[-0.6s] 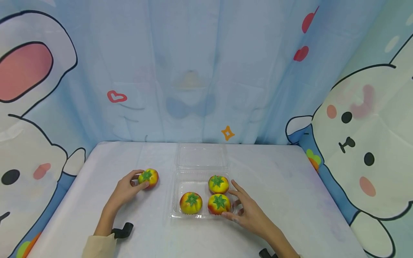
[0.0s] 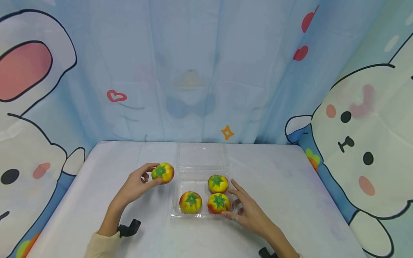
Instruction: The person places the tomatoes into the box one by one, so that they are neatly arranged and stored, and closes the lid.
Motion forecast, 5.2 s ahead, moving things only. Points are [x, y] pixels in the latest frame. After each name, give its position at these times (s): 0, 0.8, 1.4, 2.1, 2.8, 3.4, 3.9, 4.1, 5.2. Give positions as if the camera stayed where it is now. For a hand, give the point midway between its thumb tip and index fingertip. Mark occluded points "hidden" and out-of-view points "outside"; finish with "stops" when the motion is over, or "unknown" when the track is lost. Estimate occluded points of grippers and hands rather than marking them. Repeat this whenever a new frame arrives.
yellow-red tomato with green top: [163, 173] [186, 178] [189, 181] [190, 183] stops
left hand: [174, 171] [197, 176] [200, 179] [201, 181] [193, 171] [186, 160] stops

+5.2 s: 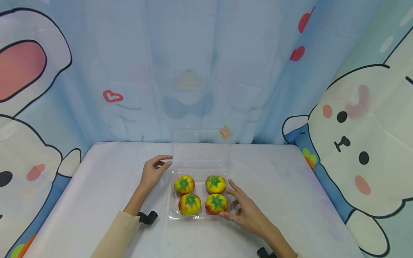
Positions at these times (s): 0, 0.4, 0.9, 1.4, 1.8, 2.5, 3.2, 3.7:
clear plastic box with hinged lid: [201, 179] [202, 188] [202, 191] [202, 192] stops
left hand: [185, 159] [179, 171] [179, 194] [180, 202] [182, 213] stops
right hand: [231, 199] [231, 199] [232, 196] [231, 199] [234, 200] [246, 204] [245, 215] [244, 214]

